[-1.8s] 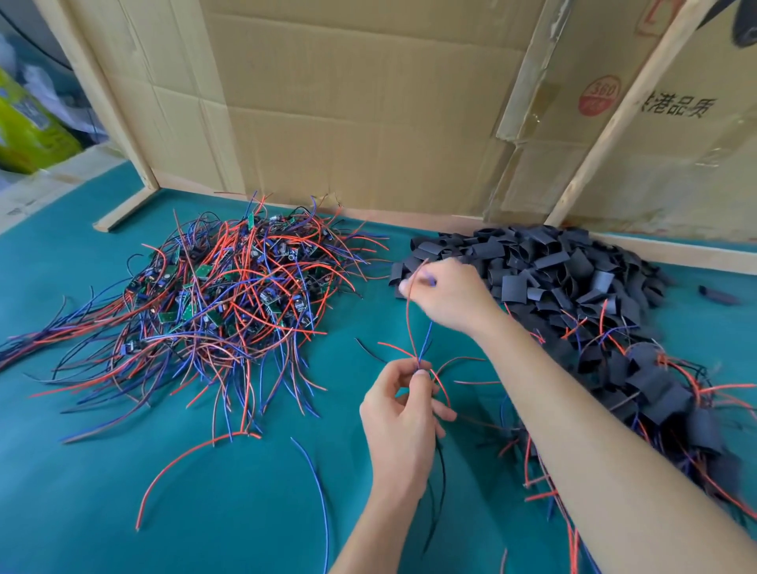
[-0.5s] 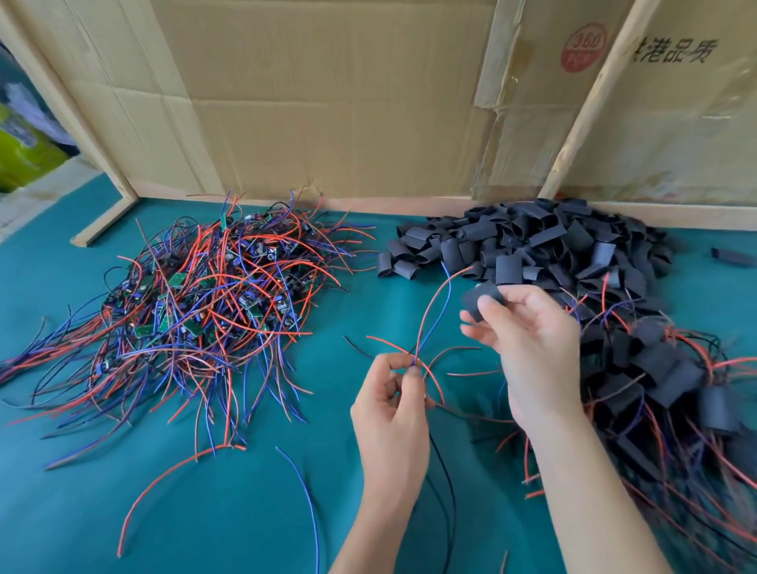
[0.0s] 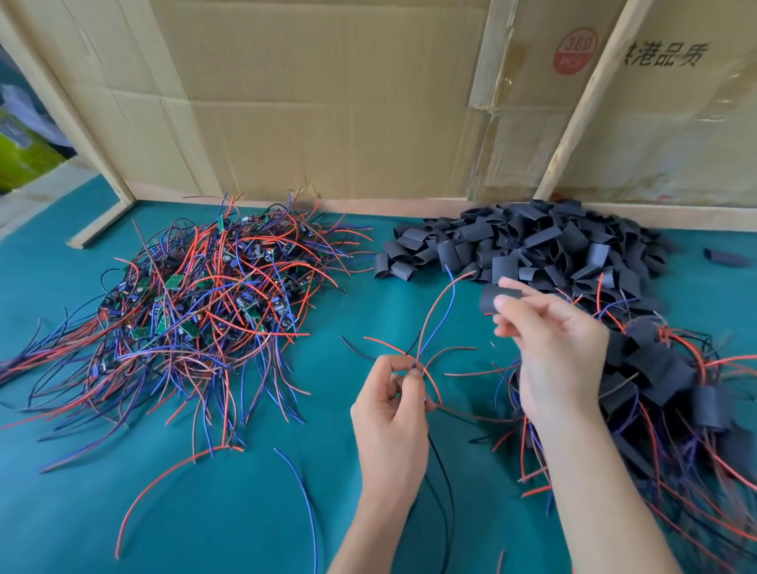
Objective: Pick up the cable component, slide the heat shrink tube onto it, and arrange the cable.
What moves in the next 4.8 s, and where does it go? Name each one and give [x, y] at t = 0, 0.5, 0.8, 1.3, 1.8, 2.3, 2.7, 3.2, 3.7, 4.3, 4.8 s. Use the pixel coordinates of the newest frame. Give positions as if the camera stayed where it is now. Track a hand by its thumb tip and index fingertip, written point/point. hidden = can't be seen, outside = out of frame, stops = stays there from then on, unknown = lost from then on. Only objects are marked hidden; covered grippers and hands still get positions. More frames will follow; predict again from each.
small circuit board with red, blue and black wires: [418, 372] [432, 386] [432, 389] [433, 395] [430, 392] [432, 389] [432, 387] [424, 379] [419, 372] [418, 370] [416, 364]
black heat shrink tube: [497, 299] [531, 303] [537, 297] [525, 297] [529, 298] [537, 297] [533, 304] [506, 313] [433, 348] [430, 352] [426, 344]
left hand: [410, 373]/[422, 378] [422, 380]/[436, 387] [427, 379]/[438, 390] [428, 390]/[441, 400] [424, 387]/[437, 397] [424, 386]/[436, 397] [425, 384]/[437, 399] [419, 375]/[434, 387] [433, 369]/[432, 364] [419, 380]/[424, 368] [407, 381]/[418, 352]
right hand: [496, 306]/[500, 317] [537, 302]/[548, 313] [554, 279]/[561, 287] [536, 282]/[537, 291] [544, 282]/[543, 288] [555, 275]/[557, 284] [548, 281]/[551, 289] [520, 283]/[533, 286] [435, 314]/[482, 284] [428, 318]/[478, 286] [412, 321]/[446, 302]

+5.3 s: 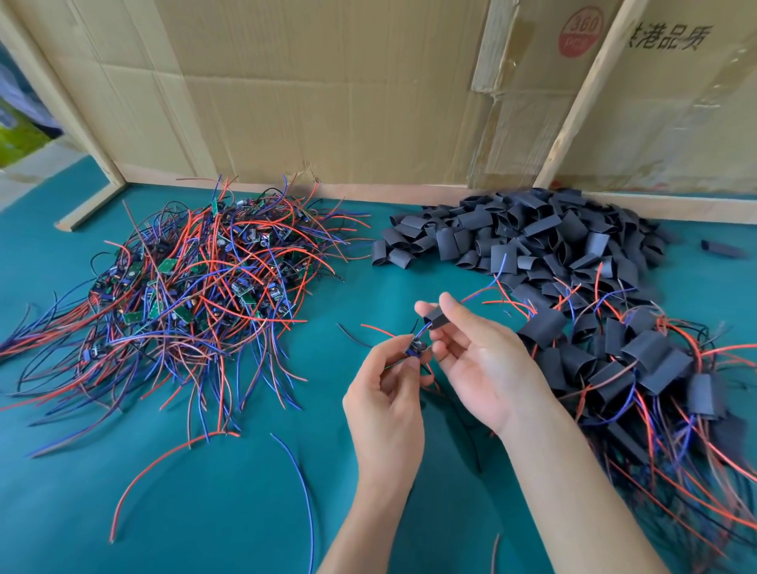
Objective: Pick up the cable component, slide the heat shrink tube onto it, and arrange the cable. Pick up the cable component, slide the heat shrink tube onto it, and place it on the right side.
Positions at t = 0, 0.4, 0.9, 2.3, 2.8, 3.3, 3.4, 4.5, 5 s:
small circuit board with red, blue and black wires: [415, 348] [418, 350] [420, 345] [592, 338] hidden hidden hidden hidden hidden
black heat shrink tube: [435, 318] [429, 333] [430, 331] [592, 333] hidden hidden hidden hidden hidden
small circuit board with red, blue and black wires: hidden hidden hidden hidden [283, 308] [338, 276] [363, 274] [395, 371] [393, 372]
left hand: [407, 363]/[416, 345] [410, 361]/[417, 354] [413, 359]/[413, 355] [415, 354]/[425, 380] unknown
right hand: [445, 305]/[434, 310] [422, 325]/[423, 329] [416, 321]/[418, 337] [562, 268]/[579, 254] [276, 328]/[275, 300] [352, 293]/[345, 273] [376, 291]/[373, 271] [491, 268]/[510, 256] [480, 274]/[503, 264]

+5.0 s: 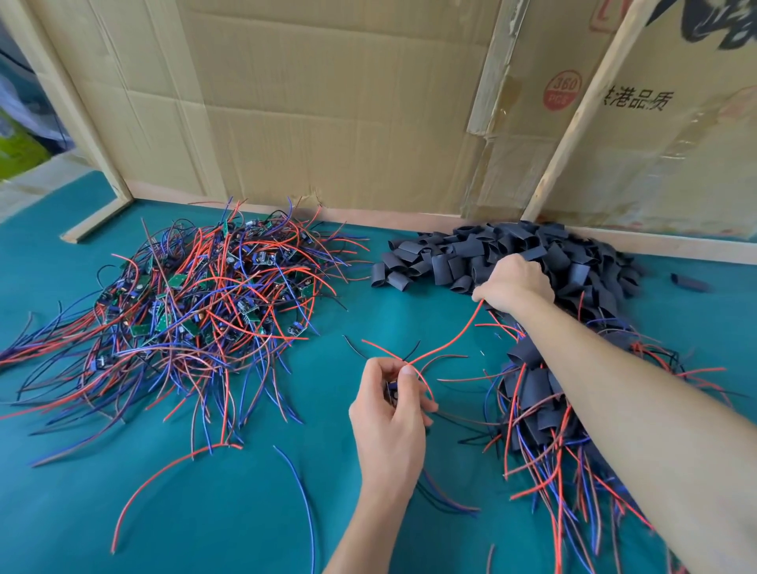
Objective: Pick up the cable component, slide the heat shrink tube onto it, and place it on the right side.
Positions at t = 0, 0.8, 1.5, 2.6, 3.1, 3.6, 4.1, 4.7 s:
small circuit board with red, blue and black wires: [393, 388] [392, 389] [424, 376] [602, 361] stops
black heat shrink tube: hidden [438, 338] [442, 349] [602, 358] stops
small circuit board with red, blue and black wires: hidden hidden hidden hidden [291, 329] [352, 324] [391, 369] [394, 375]
left hand: [402, 370]/[412, 381] [406, 367]/[414, 376] [416, 383]/[421, 377] [424, 381]/[431, 394] unknown
right hand: [472, 298]/[494, 290] [443, 334]/[450, 319] [447, 342]/[457, 329] [633, 301]/[646, 295] [303, 338]/[284, 324] [343, 335]/[346, 325] [407, 407]/[410, 407] [402, 283]/[412, 274]

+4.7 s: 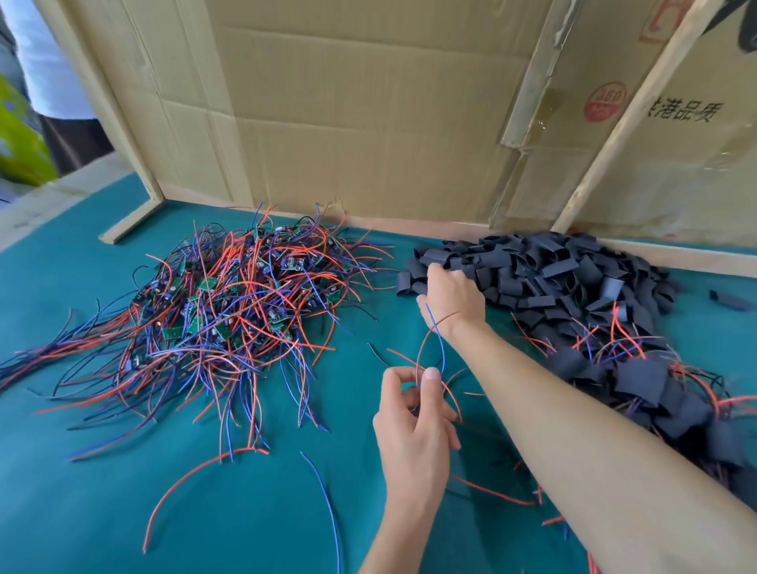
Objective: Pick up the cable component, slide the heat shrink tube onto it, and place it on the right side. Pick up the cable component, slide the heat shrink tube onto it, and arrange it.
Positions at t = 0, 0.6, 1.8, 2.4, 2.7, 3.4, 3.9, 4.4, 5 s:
small circuit board with red, blue and black wires: [422, 388] [426, 399] [446, 395] [440, 398] [434, 402] [432, 403] [441, 389] [449, 383] [445, 380]
black heat shrink tube: hidden [444, 348] [483, 333] [489, 331] [494, 331] [496, 335] [450, 367] [506, 334] [454, 362]
left hand: [426, 369]/[432, 387] [437, 377]/[442, 366] [446, 388]/[464, 394] [445, 379]/[447, 354] [440, 384]/[448, 359] [441, 384]/[462, 364] [438, 383]/[443, 370] [459, 389]/[463, 381] [436, 388]/[444, 370]
right hand: [427, 292]/[437, 283] [443, 355]/[456, 355] [485, 330]/[487, 324] [491, 328]/[499, 325] [495, 329]/[504, 326] [497, 328]/[503, 330] [443, 367]/[450, 337] [501, 331]/[510, 321] [445, 360]/[450, 348]

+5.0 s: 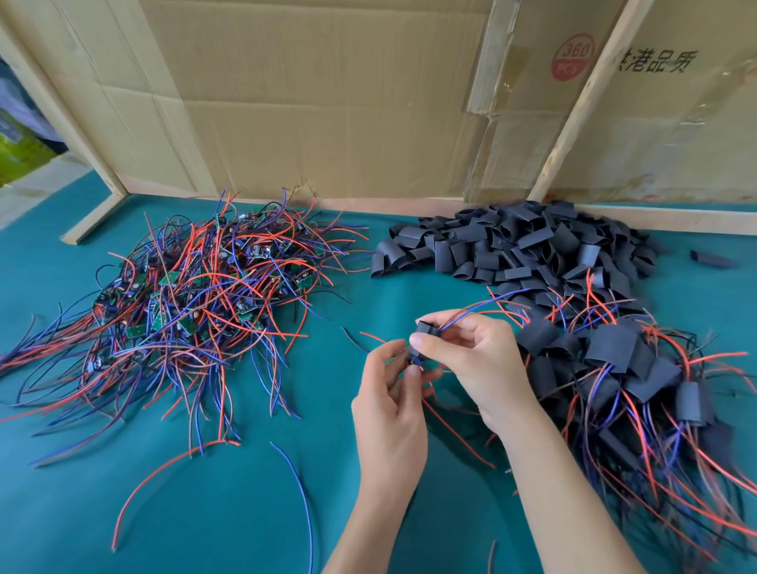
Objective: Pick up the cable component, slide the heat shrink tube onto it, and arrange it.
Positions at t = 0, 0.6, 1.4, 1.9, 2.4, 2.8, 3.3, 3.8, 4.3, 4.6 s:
small circuit board with red, blue and black wires: [415, 360] [417, 358] [628, 324] hidden hidden hidden hidden hidden hidden hidden
black heat shrink tube: [423, 341] [424, 346] [624, 313] hidden hidden hidden hidden hidden hidden hidden
small green circuit board with red, blue and black wires: hidden hidden hidden hidden hidden [245, 340] [281, 340] [235, 394] [244, 412] [238, 413]
black heat shrink tube: hidden hidden hidden hidden hidden hidden hidden [364, 267] [362, 263] [374, 279]
left hand: [407, 368]/[413, 349] [414, 369]/[413, 370] [421, 359]/[429, 400] [293, 412]/[301, 405] [272, 430]/[267, 422] [269, 419]/[262, 398] [258, 406]/[272, 393] [244, 398]/[256, 399] [261, 418]/[268, 397] [245, 423]/[269, 395]
right hand: [414, 340]/[418, 326] [410, 339]/[420, 342] [605, 293]/[611, 318] [505, 309]/[504, 305] [235, 344]/[260, 341] [291, 351]/[302, 355] [316, 358]/[334, 354] [244, 441]/[257, 442] [363, 279]/[364, 261] [369, 280]/[365, 274]

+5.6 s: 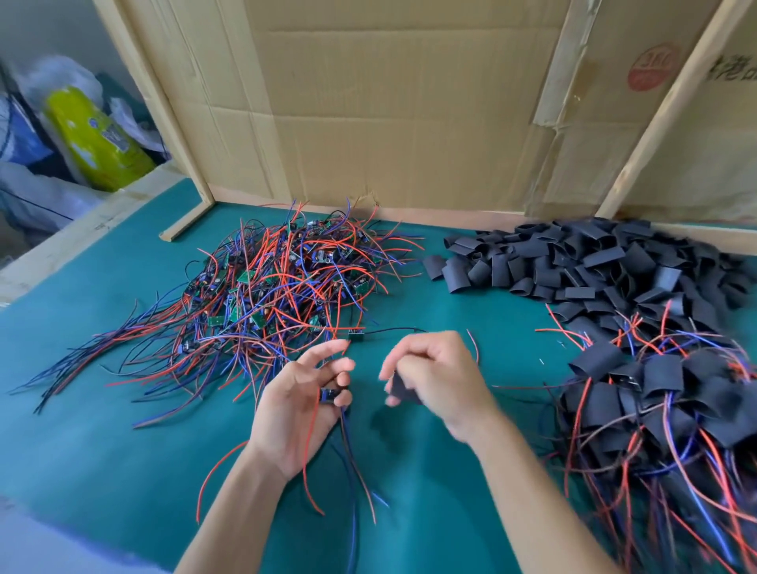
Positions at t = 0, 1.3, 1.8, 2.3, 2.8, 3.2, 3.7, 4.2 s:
small green circuit board with red, blue and black wires: [330, 394] [351, 395] [354, 402] [366, 396] [361, 394] [364, 392] [382, 404] [382, 406]
black heat shrink tube: [403, 386] [380, 389] [413, 353] [435, 346] [409, 358] [385, 370] [447, 320] [434, 313]
left hand: [318, 370]/[348, 347] [362, 373]/[381, 365] [365, 391]/[382, 369] [372, 375]/[389, 344] [369, 372]/[383, 406] [368, 371]/[377, 408] [394, 394]/[396, 419] [399, 397]/[401, 422]
right hand: [408, 378]/[382, 382] [337, 395]/[366, 387] [387, 351]/[389, 333] [417, 341]/[404, 327] [364, 348]/[351, 360] [379, 388]/[368, 365] [444, 313]/[453, 310] [432, 292]/[449, 291]

